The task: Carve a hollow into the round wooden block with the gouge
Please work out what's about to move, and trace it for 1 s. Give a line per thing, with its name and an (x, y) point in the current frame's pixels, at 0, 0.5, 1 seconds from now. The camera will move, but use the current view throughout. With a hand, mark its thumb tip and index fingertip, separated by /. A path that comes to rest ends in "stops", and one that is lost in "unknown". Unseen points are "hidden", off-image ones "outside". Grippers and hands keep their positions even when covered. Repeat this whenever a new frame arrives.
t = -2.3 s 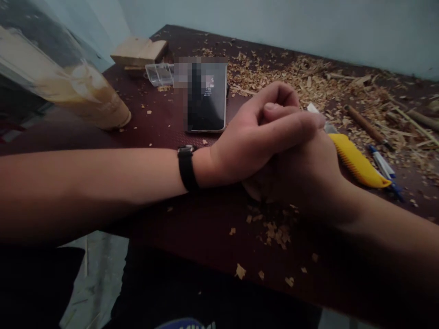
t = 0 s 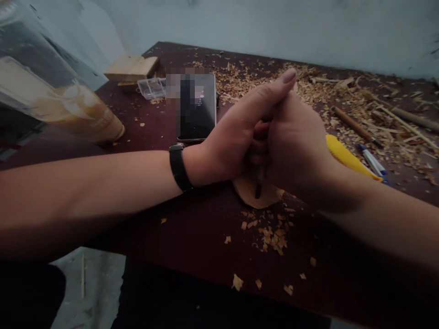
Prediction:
left hand: (300, 60)/(262, 118) (332, 31)/(272, 110) (331, 33)/(276, 105)

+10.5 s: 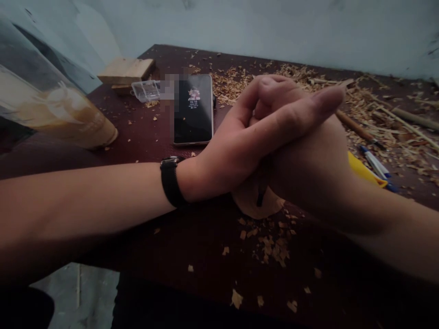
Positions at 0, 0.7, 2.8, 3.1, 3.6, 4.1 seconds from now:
wood-handled carving gouge: (263, 189) (263, 203) (263, 197) (264, 204) (262, 190) (261, 197)
left hand: (319, 98)/(299, 100) (317, 116)/(295, 127) (290, 114)/(281, 130) (299, 112)/(285, 137) (306, 79)/(274, 118) (289, 111)/(294, 122)
right hand: (230, 106)/(269, 128) (256, 106)/(261, 136) (253, 122)/(247, 131) (252, 125)/(253, 139) (252, 108)/(254, 130) (260, 112)/(251, 131)

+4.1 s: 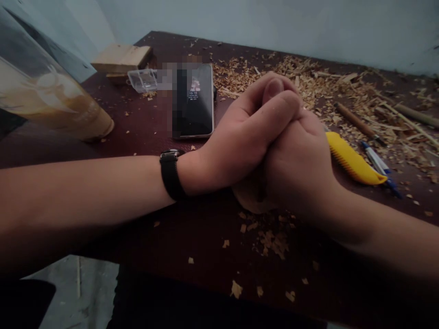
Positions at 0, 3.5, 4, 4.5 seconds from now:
wood-handled carving gouge: (261, 191) (256, 190) (251, 197) (264, 184)
left hand: (294, 103)/(299, 113) (302, 82)/(301, 110) unknown
right hand: (263, 104)/(254, 123) (264, 104)/(254, 118) (246, 120)/(244, 134) (252, 91)/(265, 122)

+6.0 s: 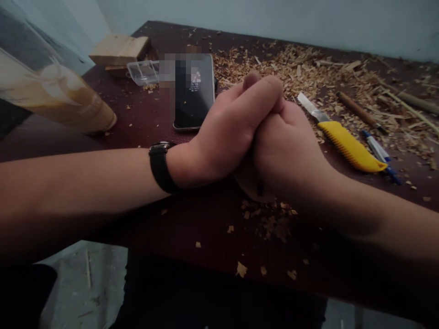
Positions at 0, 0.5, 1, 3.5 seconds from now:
right hand: (240, 110)/(235, 117) (241, 103)/(247, 113) (254, 115)/(249, 118) unknown

